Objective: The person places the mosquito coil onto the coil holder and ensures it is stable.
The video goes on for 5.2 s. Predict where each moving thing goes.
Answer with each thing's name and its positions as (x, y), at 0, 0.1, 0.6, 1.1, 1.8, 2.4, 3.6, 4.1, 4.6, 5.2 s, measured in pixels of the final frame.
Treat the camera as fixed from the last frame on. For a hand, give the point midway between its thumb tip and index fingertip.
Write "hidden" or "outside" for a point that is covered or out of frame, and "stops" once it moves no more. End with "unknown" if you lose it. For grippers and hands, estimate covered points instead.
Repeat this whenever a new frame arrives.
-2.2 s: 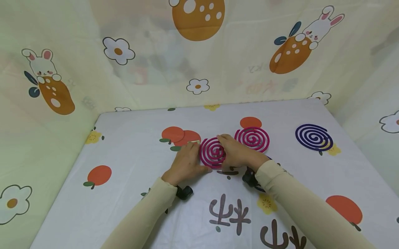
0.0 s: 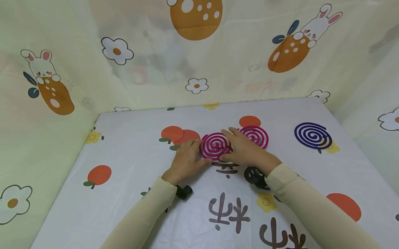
purple mosquito coil: (313, 136) (313, 136) (313, 136) (313, 136) (313, 135) (313, 139) (306, 149) (301, 148) (273, 154) (247, 162)
small metal coil holder: hidden hidden (193, 143) (193, 143) (194, 142) (195, 144) (205, 172) (210, 176) (216, 179) (218, 181)
left hand: (213, 150) (214, 150) (207, 139) (199, 135) (204, 143) (203, 145) (215, 173) (221, 176) (226, 179) (224, 182)
right hand: (228, 143) (229, 142) (253, 132) (299, 127) (314, 132) (316, 135) (320, 144) (316, 144) (290, 149) (263, 154)

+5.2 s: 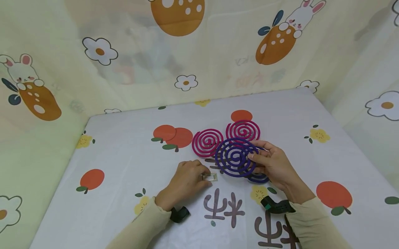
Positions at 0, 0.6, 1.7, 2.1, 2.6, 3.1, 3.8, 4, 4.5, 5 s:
purple mosquito coil: (237, 157) (222, 162) (212, 167) (212, 169) stops
left hand: (217, 178) (221, 183) (223, 190) stops
right hand: (254, 148) (238, 151) (224, 154) (223, 155) stops

